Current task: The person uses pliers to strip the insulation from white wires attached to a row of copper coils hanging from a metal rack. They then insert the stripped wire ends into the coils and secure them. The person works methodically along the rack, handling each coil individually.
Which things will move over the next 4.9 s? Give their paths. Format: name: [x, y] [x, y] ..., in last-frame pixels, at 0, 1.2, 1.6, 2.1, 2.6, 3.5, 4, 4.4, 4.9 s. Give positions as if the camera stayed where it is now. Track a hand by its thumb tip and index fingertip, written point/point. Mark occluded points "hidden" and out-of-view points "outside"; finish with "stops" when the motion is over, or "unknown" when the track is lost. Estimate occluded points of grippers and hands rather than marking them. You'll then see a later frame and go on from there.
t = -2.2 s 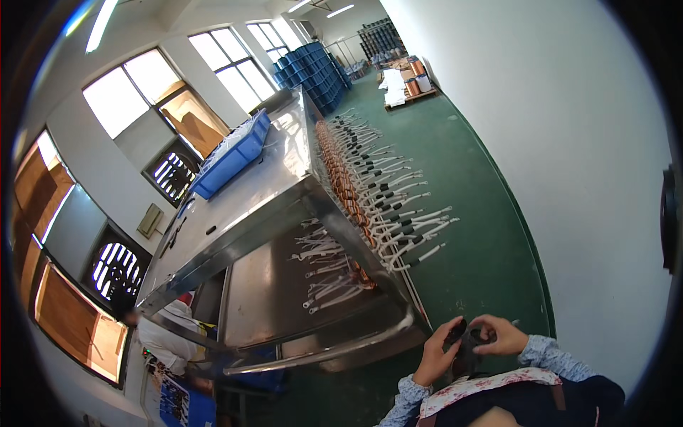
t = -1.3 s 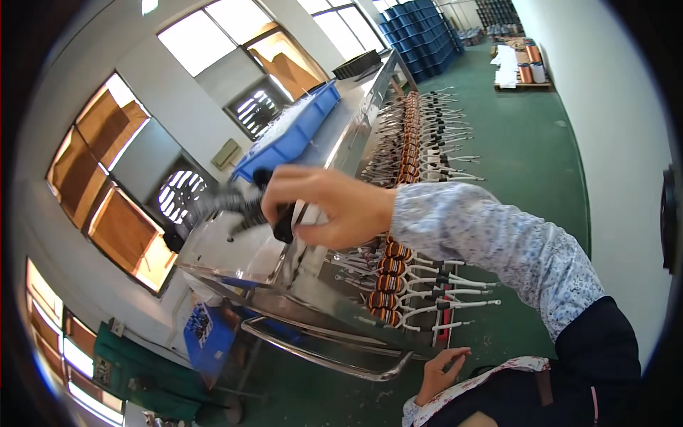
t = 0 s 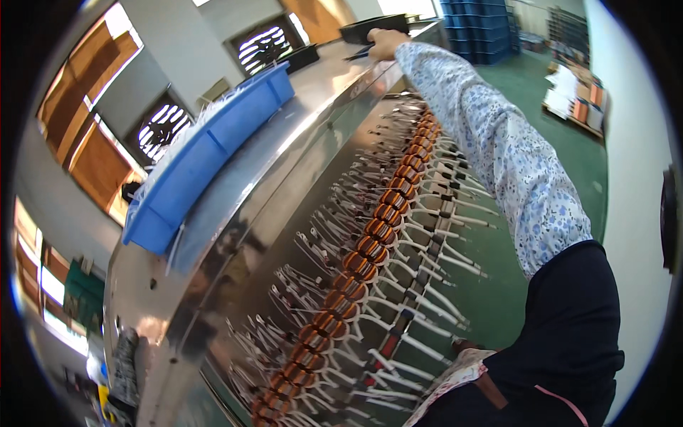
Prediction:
blue-handled pliers: [362, 52] [412, 306] outside outside outside outside outside [304, 426] outside
left hand: outside [401, 412]/[369, 395] outside outside [243, 406]/[243, 400] [257, 397]/[257, 392] [257, 401]/[259, 398] stops
right hand: [373, 51]/[373, 37] [444, 286]/[440, 295] outside outside outside outside outside/[321, 426] outside/[323, 418] outside/[306, 420]

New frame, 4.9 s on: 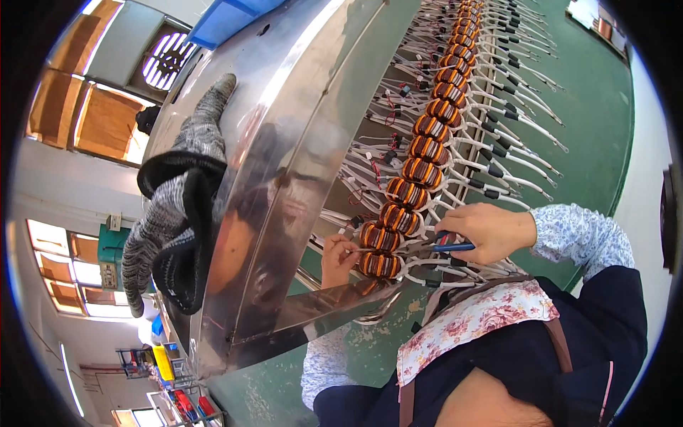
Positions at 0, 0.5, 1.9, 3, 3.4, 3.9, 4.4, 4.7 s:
blue-handled pliers: [442, 246] [413, 257] [370, 223] [366, 231] [409, 197] [391, 205] [375, 207] hidden
left hand: [357, 255]/[355, 249] [350, 245]/[351, 248] [334, 243]/[336, 245] [319, 241]/[320, 242] [358, 230]/[355, 227] [358, 231]/[360, 225] [351, 224]/[354, 230] [335, 224]/[339, 228]
right hand: [460, 255]/[445, 234] [431, 259]/[413, 236] [382, 244]/[374, 238] [388, 227]/[379, 226] [428, 186]/[402, 176] [409, 195]/[384, 184] [393, 198]/[369, 189] [373, 202]/[359, 195]

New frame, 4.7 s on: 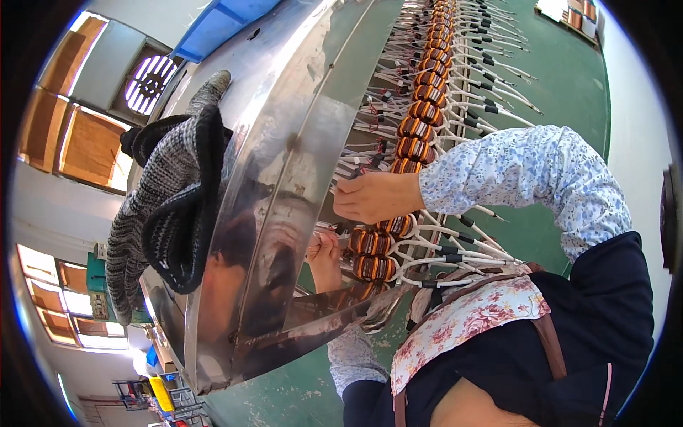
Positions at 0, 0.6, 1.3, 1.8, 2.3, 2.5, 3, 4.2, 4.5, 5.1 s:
blue-handled pliers: hidden hidden [350, 221] [363, 215] [364, 214] [365, 213] [366, 212] [362, 209] [350, 214] [348, 201]
thin white insulation sleeves: hidden hidden hidden [312, 245] [312, 222] [309, 219] [312, 216] [313, 217] [302, 219] [310, 216]
left hand: [326, 234]/[330, 238] [326, 234]/[331, 237] [328, 237]/[331, 239] [327, 229]/[332, 235] [325, 222]/[332, 229] [322, 223]/[328, 229] [326, 221]/[331, 229] [323, 221]/[331, 229] [316, 222]/[323, 230] [321, 220]/[326, 229]
right hand: [364, 206]/[349, 200] [367, 218]/[360, 206] [368, 229]/[360, 220] [373, 232]/[372, 219] [371, 226]/[367, 220] [378, 231]/[371, 221] [369, 231]/[370, 228] [364, 224]/[365, 216] [367, 220]/[365, 217] [359, 211]/[354, 204]

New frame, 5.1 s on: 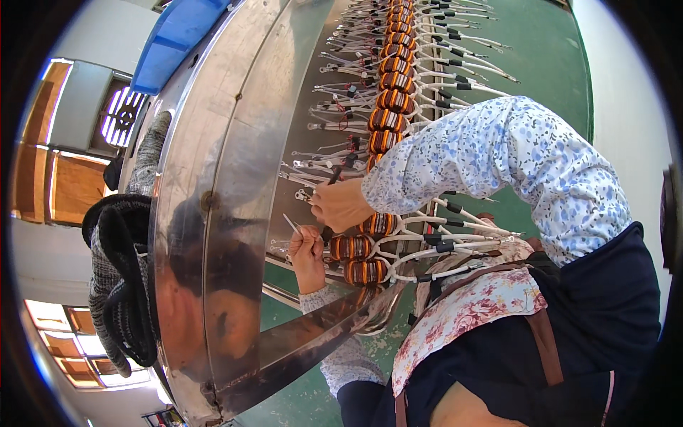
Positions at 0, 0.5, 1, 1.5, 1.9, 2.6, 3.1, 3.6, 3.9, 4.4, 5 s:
blue-handled pliers: [330, 205] [331, 210] [334, 203] [329, 210] [344, 211] [397, 196] [401, 212] [410, 201] [400, 211] [390, 221] [357, 230]
thin white insulation sleeves: [293, 226] [285, 238] [296, 228] [280, 232] [276, 264] hidden hidden hidden hidden hidden [300, 203]
left hand: [305, 228]/[312, 237] [291, 234]/[301, 240] [306, 228]/[315, 237] [289, 229]/[297, 238] [269, 260]/[282, 267] [332, 302]/[341, 297] [328, 295]/[326, 285] [301, 273]/[303, 267] [323, 220]/[320, 214] [340, 195]/[336, 193] [309, 197]/[321, 207]
right hand: [343, 213]/[337, 207] [348, 203]/[336, 202] [349, 217]/[341, 212] [345, 199]/[333, 199] [352, 206]/[340, 204] [381, 192]/[385, 213] [390, 215]/[384, 226] [400, 207]/[394, 220] [400, 220]/[393, 226] [394, 233]/[388, 246] [341, 217]/[351, 243]

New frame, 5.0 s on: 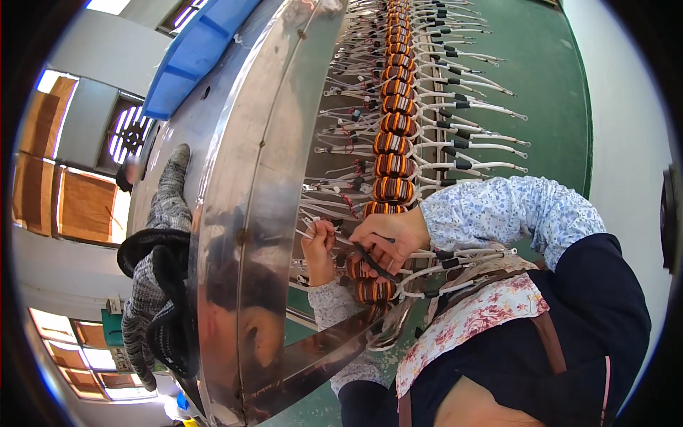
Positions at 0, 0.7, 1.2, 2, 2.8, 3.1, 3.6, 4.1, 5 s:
blue-handled pliers: [366, 251] [363, 252] [364, 253] [363, 249] [358, 242] [360, 244] [359, 244] [389, 175] hidden
left hand: [318, 220]/[330, 230] [320, 222]/[330, 230] [318, 223]/[330, 230] [314, 222]/[326, 232] [309, 226]/[323, 236] [316, 218]/[330, 230] [319, 229]/[331, 240] [313, 238]/[322, 248] [305, 224]/[315, 233]
right hand: [350, 240]/[360, 263] [349, 239]/[360, 261] [351, 244]/[359, 261] [351, 241]/[358, 264] [356, 249]/[362, 266] [359, 240]/[360, 259] [356, 240]/[362, 251] [397, 198]/[390, 196] [357, 206]/[345, 204]

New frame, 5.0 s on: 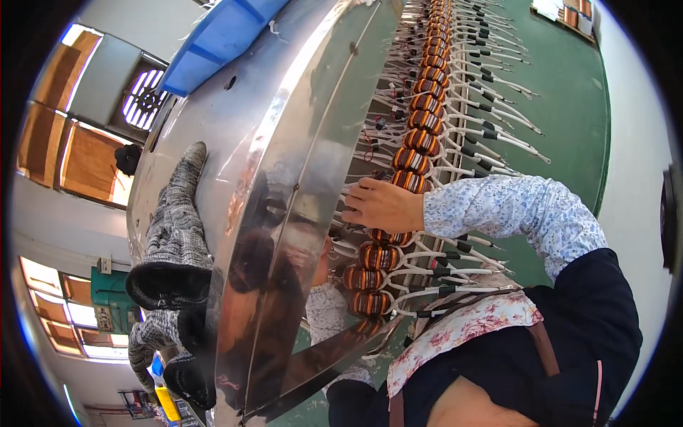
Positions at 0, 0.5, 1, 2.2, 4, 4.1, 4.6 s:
thin white insulation sleeves: hidden hidden hidden [326, 362] [199, 286] [198, 271] [213, 244]
left hand: [312, 223]/[320, 234] [312, 224]/[321, 233] [281, 239]/[289, 246] [328, 357]/[334, 364] [202, 284]/[206, 285] [201, 271]/[206, 272] [216, 244]/[217, 251]
right hand: [367, 217]/[355, 212] [362, 228]/[357, 218] [383, 230]/[363, 229] [410, 367]/[410, 362] [229, 252]/[235, 245] [230, 251]/[237, 247] [235, 259]/[242, 256]

